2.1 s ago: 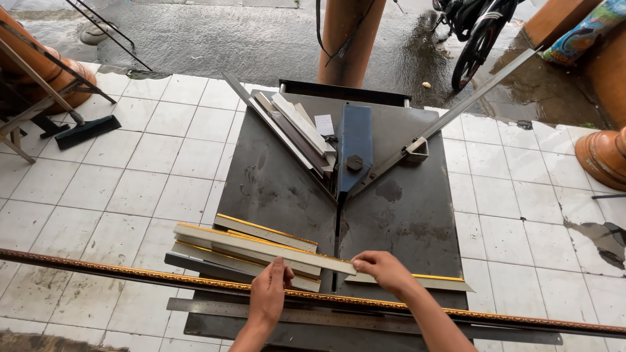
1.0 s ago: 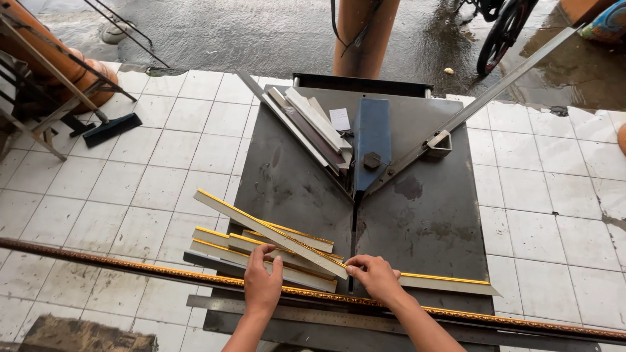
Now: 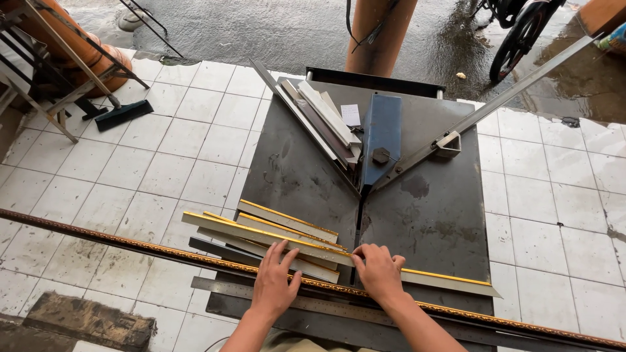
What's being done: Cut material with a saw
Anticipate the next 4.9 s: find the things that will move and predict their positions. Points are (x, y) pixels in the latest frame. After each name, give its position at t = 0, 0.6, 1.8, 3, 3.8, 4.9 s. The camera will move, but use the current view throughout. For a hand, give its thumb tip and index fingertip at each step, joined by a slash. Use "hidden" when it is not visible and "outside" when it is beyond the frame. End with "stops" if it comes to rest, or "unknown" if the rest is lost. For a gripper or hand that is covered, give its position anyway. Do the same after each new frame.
medium gold-edged moulding strip: (274, 236) (267, 252) (323, 173) (329, 161) (333, 142) (319, 172)
tiny triangular moulding scrap: hidden hidden hidden hidden (372, 183) (393, 226)
dark metal sliding saw table: (362, 205) (362, 205) (362, 205) (364, 195) (368, 175) (364, 198)
left hand: (298, 272)/(297, 250) (294, 273)/(290, 255) (347, 233)/(343, 206) (345, 209)/(345, 180) (342, 188)/(347, 164) (337, 213)/(337, 196)
right hand: (354, 255)/(354, 262) (333, 280)/(340, 279) (397, 219)/(425, 201) (397, 218)/(425, 201) (401, 201)/(425, 184) (385, 225)/(384, 227)

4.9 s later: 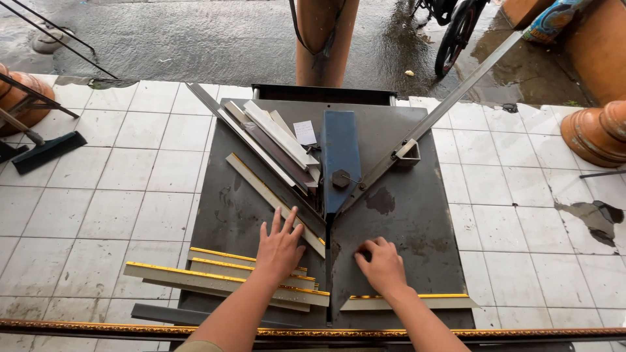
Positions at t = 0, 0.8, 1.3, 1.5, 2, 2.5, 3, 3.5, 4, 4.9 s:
medium gold-edged moulding strip: (277, 205) (303, 255) (381, 215) (366, 228) (359, 215) (354, 212) (350, 215) (356, 209) (360, 195) (367, 180)
tiny triangular moulding scrap: (364, 253) (375, 275) (382, 289) stops
left hand: (303, 248)/(300, 228) (359, 257)/(360, 239) (352, 254)/(342, 243) (321, 232)/(315, 232) (288, 233)/(268, 200) (290, 231)/(267, 199) (290, 232)/(268, 199) (291, 231)/(268, 199) (290, 228)/(268, 196) (291, 220)/(269, 188)
right hand: (355, 253)/(355, 254) (373, 237)/(368, 237) (379, 211)/(378, 222) (376, 211)/(373, 222) (367, 217)/(381, 198) (352, 225)/(365, 202) (354, 229)/(363, 205) (354, 220)/(367, 199) (348, 218)/(366, 195) (347, 210)/(366, 187)

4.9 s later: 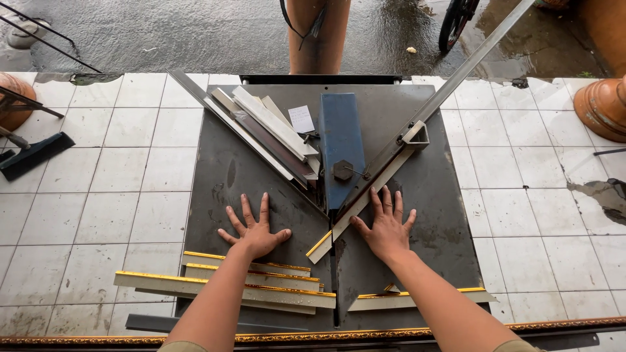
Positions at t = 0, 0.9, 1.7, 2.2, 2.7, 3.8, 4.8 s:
medium gold-edged moulding strip: (374, 182) (387, 192) (387, 192) (412, 251) (406, 292) stops
small gold-edged moulding offcut: (319, 248) (324, 268) (441, 255) (491, 267) (511, 258) (416, 201) hidden
dark metal sliding saw table: (333, 220) (326, 231) stops
left hand: (291, 229)/(265, 195) (327, 281)/(316, 273) (425, 241)/(403, 216) (428, 291)/(410, 254) (469, 273)/(458, 249) (484, 249)/(476, 223) (461, 273)/(476, 269)
right hand: (353, 216)/(372, 189) (394, 300)/(401, 288) (461, 242)/(446, 246) (514, 256)/(499, 257) (539, 249)/(517, 244) (422, 208)/(422, 198) (473, 287)/(439, 258)

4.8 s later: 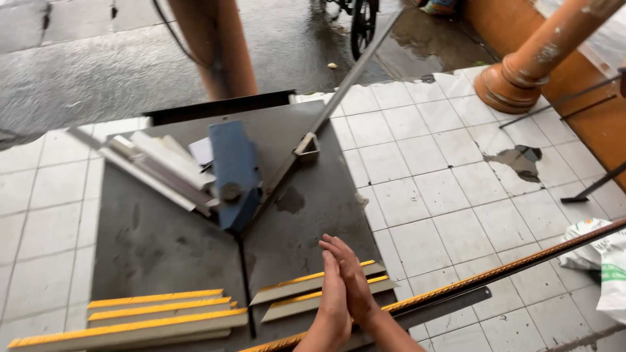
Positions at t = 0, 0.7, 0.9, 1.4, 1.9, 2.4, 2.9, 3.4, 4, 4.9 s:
medium gold-edged moulding strip: (137, 342) (137, 342) (137, 342) (137, 342) (137, 342) (143, 341) (134, 332) (186, 254) (178, 235) (190, 217)
short gold-edged moulding strip: (159, 312) (163, 311) (165, 312) (162, 275) (160, 315) stops
dark metal sliding saw table: (240, 240) (240, 240) (240, 240) (240, 240) (240, 240) (240, 240) (240, 240) (240, 240) (254, 236) (253, 237)
left hand: (334, 250)/(357, 244) outside outside (124, 351)/outside outside outside outside (193, 326)/(183, 305) (207, 292)/(198, 257) (213, 271)/(210, 237)
right hand: (341, 260)/(321, 242) (227, 304)/(224, 289) (221, 302)/(224, 296) (217, 289)/(218, 292) (214, 339)/(203, 323) (206, 350)/(202, 328) (207, 336)/(213, 317) (229, 290)/(240, 271) (294, 240)/(313, 217) (292, 242)/(314, 218)

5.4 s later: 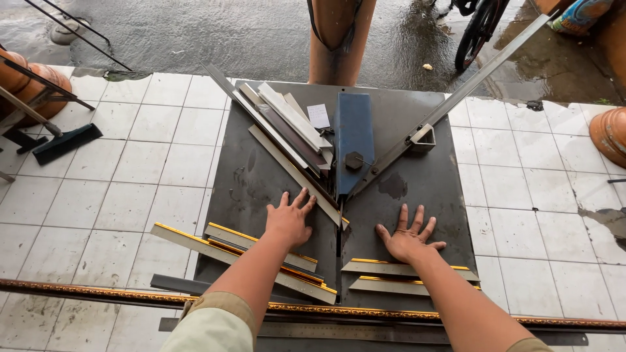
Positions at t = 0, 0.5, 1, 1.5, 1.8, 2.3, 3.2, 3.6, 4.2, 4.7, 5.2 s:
medium gold-edged moulding strip: (298, 177) (298, 191) (292, 197) (285, 221) (289, 242) (382, 235) (371, 228) (370, 223) (368, 219) (367, 219) (374, 189)
tiny triangular moulding scrap: hidden (345, 242) (345, 242) (398, 267) (391, 275) stops
dark metal sliding saw table: (341, 206) (343, 221) (340, 230) (339, 234) (339, 234) (339, 234) (339, 234) (339, 234) (339, 236) (338, 236) (339, 215)
left hand: (309, 231)/(313, 201) (310, 248)/(314, 213) (311, 260)/(312, 221) (300, 249)/(310, 234) (323, 246)/(322, 244) (335, 268)/(327, 253) (296, 251)/(285, 208) (290, 263)/(285, 209) (292, 263)/(286, 208) (291, 263)/(286, 209) (292, 244)/(287, 192)
right hand: (381, 226)/(405, 209) (382, 239)/(406, 220) (347, 250)/(364, 240) (389, 265)/(392, 267) (386, 275)/(389, 261) (429, 217)/(423, 226) (369, 241)/(381, 221) (367, 239)/(382, 213) (367, 229)/(382, 207) (358, 234)/(382, 207) (358, 214)/(381, 189)

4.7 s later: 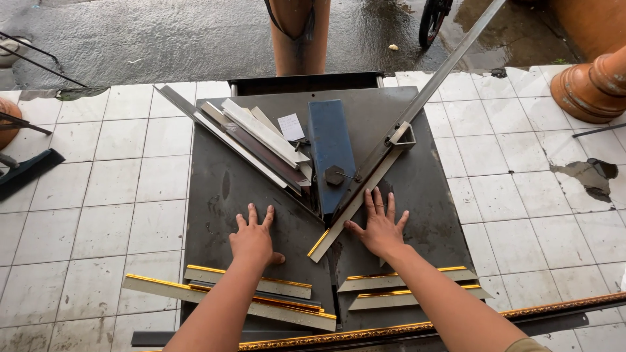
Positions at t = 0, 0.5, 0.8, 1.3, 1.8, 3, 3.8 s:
medium gold-edged moulding strip: (354, 205) (356, 175) (365, 169) (367, 180) (359, 179) stops
small gold-edged moulding offcut: hidden hidden (317, 241) (317, 241) (320, 250) (570, 268) (447, 185)
tiny triangular moulding scrap: (381, 262) (381, 262) (381, 262) (381, 262) (398, 252) hidden hidden
dark metal sliding saw table: (327, 227) (325, 206) (326, 208) (327, 221) (314, 214) stops
left hand: (283, 262)/(269, 208) (282, 242)/(268, 190) (282, 245)/(269, 192) (281, 254)/(269, 202) (319, 257)/(306, 252) (484, 231)/(479, 229) (463, 225)/(465, 213)
right hand: (347, 222)/(367, 192) (344, 202)/(364, 174) (345, 205)/(364, 176) (345, 213)/(367, 186) (384, 250)/(379, 241) (538, 242)/(514, 248) (439, 181)/(434, 180)

